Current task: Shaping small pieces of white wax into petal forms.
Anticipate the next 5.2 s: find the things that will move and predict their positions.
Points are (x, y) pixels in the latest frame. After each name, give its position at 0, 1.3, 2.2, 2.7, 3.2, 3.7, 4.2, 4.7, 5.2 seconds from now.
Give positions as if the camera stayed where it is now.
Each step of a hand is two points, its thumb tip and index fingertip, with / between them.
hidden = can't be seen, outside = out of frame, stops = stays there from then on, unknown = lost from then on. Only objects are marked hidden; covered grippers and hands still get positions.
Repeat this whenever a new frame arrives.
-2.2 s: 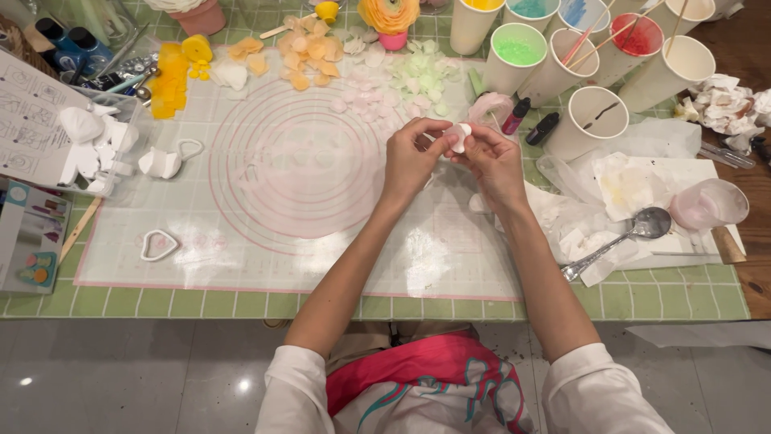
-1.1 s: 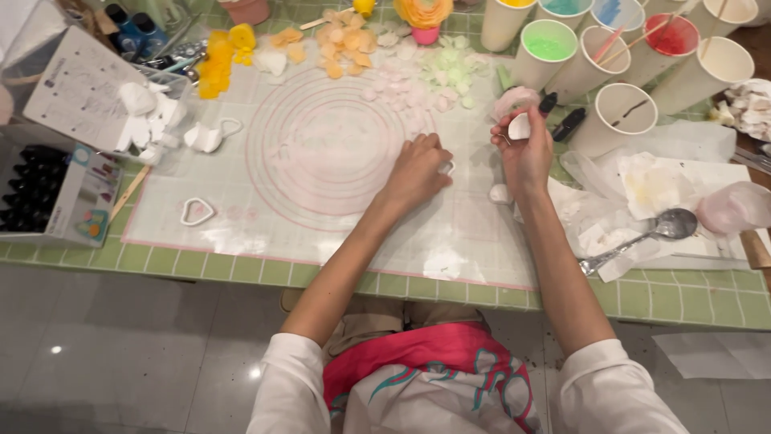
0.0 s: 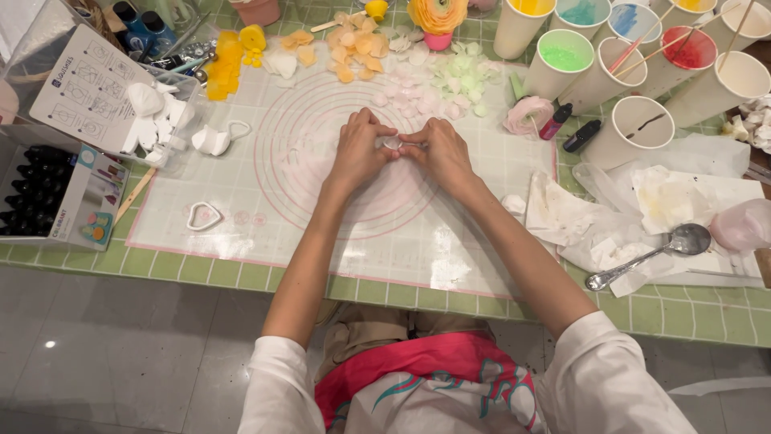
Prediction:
small white petal cutter: (392, 143) (397, 142) (399, 143) (396, 144) (395, 143) (393, 142) (394, 142) (390, 102) (460, 123)
thin pale wax petal: hidden hidden hidden hidden hidden hidden hidden (389, 103) (458, 124)
left hand: (398, 157)/(394, 131) (392, 147)/(389, 140) (402, 155)/(401, 136) (400, 157)/(400, 124) (394, 155)/(392, 143) (393, 155)/(392, 143) (395, 153)/(399, 138) (402, 116)/(398, 111) (459, 127)/(466, 118)
right hand: (402, 154)/(404, 139) (399, 154)/(400, 140) (411, 159)/(411, 147) (412, 159)/(412, 145) (412, 159)/(411, 147) (413, 159)/(411, 146) (418, 164)/(418, 141) (416, 170)/(417, 147) (464, 134)/(464, 111)

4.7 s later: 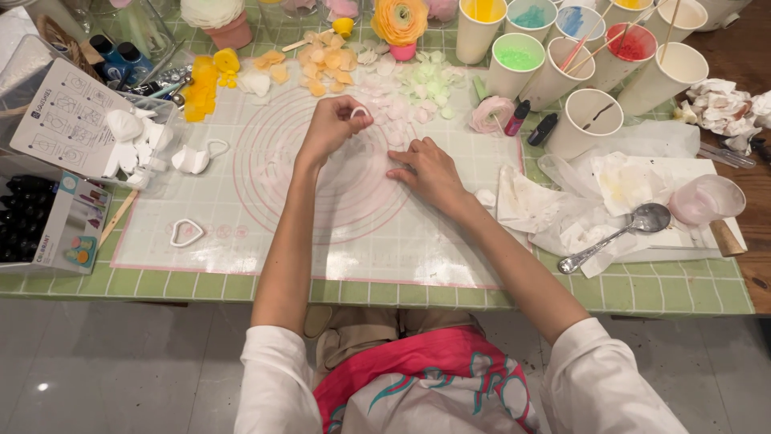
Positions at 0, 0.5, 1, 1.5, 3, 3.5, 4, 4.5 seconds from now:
small white petal cutter: (360, 115) (425, 130) (430, 134) (429, 133) (445, 189) stops
white petal mold half: hidden hidden (472, 146) (471, 144) (437, 140) stops
thin pale wax petal: (360, 116) (425, 130) (432, 135) (433, 132) (434, 138) stops
left hand: (374, 127)/(370, 123) (427, 132)/(433, 124) (431, 132)/(434, 128) (425, 129)/(432, 118) (434, 139)/(431, 140) (430, 132)/(425, 134) stops
right hand: (390, 177)/(390, 155) (431, 139)/(428, 117) (445, 138)/(443, 136) (443, 134)/(440, 139) (451, 133)/(431, 128) (446, 140)/(435, 129) (442, 145)/(434, 130) (439, 141)/(433, 126)

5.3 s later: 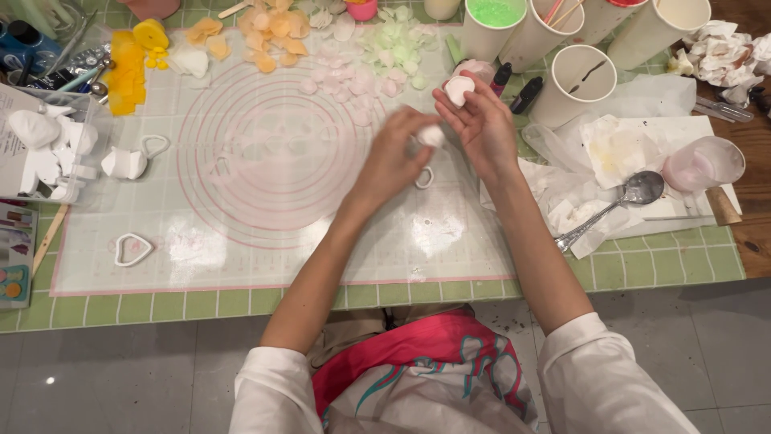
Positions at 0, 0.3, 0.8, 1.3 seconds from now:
white petal mold half: (459, 89) (429, 107) (420, 112) (417, 113)
white petal mold half: (430, 136) (409, 116) stops
thin pale wax petal: (458, 89) (429, 107) hidden hidden
left hand: (433, 154)/(440, 124) (412, 135)/(410, 102) (413, 130)/(413, 90) (418, 130)/(408, 96)
right hand: (473, 94)/(462, 71) (441, 110)/(429, 89) (443, 104)/(417, 95) (433, 107)/(415, 97)

